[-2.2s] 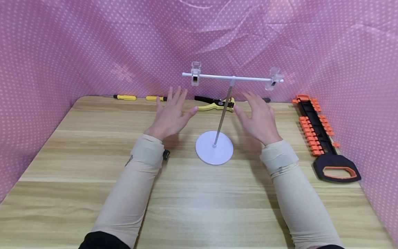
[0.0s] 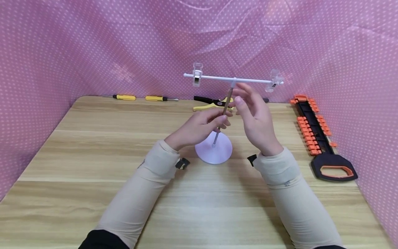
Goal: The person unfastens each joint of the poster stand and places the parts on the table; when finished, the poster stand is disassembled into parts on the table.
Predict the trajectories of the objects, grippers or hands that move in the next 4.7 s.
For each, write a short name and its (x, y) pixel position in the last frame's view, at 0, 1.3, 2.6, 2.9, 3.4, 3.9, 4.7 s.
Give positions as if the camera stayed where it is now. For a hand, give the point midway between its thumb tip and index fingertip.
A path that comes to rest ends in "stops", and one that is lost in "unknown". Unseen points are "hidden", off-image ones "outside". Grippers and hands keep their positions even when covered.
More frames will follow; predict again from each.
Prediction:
white crossbar with clear clips: (234, 80) (241, 89) (245, 93) (245, 93) (245, 92) (246, 92) (252, 89)
thin metal rod: (224, 114) (229, 121) (232, 124) stops
round white base: (213, 147) (217, 154) stops
left hand: (227, 116) (228, 128) (230, 132) stops
right hand: (233, 91) (235, 90) (233, 101) (233, 100) (234, 99) (234, 98) (239, 94)

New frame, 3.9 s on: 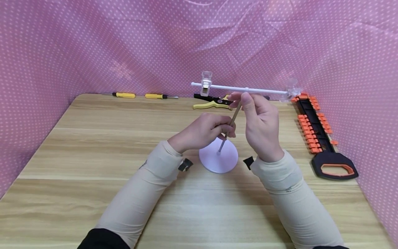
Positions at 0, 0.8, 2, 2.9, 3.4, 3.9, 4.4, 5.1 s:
white crossbar with clear clips: (247, 90) (253, 87) (281, 74) (244, 123) (240, 129) (239, 130) (239, 132) (239, 134)
thin metal rod: (232, 122) (232, 123) (225, 117) stops
left hand: (230, 130) (230, 131) (224, 126) stops
right hand: (235, 96) (240, 92) (268, 77) (241, 124) (238, 130) (238, 130) (238, 131) (237, 134)

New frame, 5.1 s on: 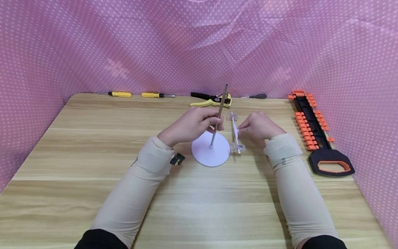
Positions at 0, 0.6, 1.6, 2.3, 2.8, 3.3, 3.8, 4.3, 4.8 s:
right hand: (234, 132) (234, 134) (234, 134) (234, 134) (235, 134) (235, 134) (235, 134) (234, 132) (226, 108)

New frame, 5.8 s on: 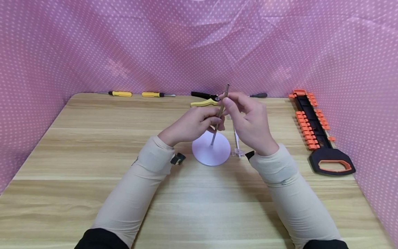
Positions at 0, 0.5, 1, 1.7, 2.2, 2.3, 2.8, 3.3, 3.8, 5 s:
left hand: (219, 121) (220, 122) (217, 134) (209, 142) (209, 148) stops

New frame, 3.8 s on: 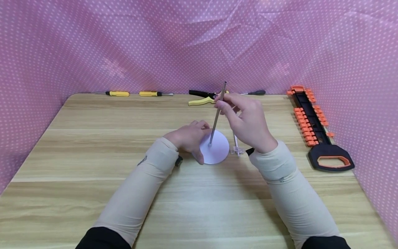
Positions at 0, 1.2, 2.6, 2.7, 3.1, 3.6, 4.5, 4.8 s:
thin metal rod: (218, 112) (219, 111) (220, 111) (221, 111) (222, 110) (219, 115) (223, 107) (226, 107)
right hand: (213, 103) (215, 102) (217, 102) (218, 102) (220, 100) (215, 106) (221, 95) (225, 92)

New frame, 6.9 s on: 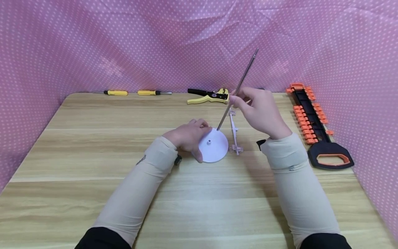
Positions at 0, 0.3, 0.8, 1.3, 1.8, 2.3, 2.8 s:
thin metal rod: (236, 92) (245, 90) (250, 103) (252, 106) (252, 113) (251, 122) (249, 128)
right hand: (228, 99) (237, 95) (245, 91) (246, 95) (245, 102) (243, 114) (241, 121)

